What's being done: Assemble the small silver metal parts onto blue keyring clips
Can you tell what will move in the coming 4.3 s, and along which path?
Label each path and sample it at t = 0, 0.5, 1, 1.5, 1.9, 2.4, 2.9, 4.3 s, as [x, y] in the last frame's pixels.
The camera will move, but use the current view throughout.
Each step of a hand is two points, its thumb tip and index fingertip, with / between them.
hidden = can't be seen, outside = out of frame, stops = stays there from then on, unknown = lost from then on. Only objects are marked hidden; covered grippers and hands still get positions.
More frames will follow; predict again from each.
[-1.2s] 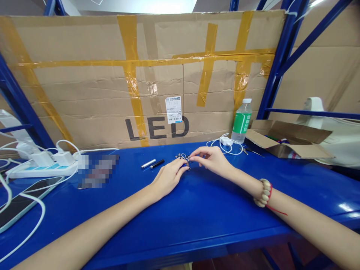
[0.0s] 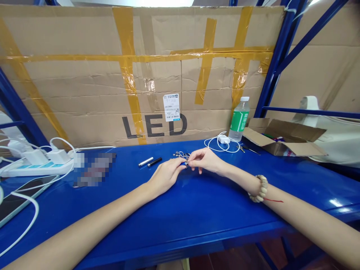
blue keyring clip: [185, 164] [186, 170] [184, 169] [183, 167] [183, 164] [184, 164] [182, 168] [179, 172]
left hand: [184, 166]/[188, 164] [186, 171]/[190, 170] [185, 171]/[189, 171] [185, 169]/[190, 165] [183, 166]/[187, 167] [184, 166]/[188, 166] [184, 170]/[186, 172] [186, 173]/[186, 169]
right hand: [186, 164]/[185, 163] [187, 171]/[188, 174] [187, 169]/[189, 177] [186, 166]/[189, 178] [185, 161]/[187, 172] [189, 163]/[185, 161] [189, 167]/[188, 169] [191, 156]/[195, 159]

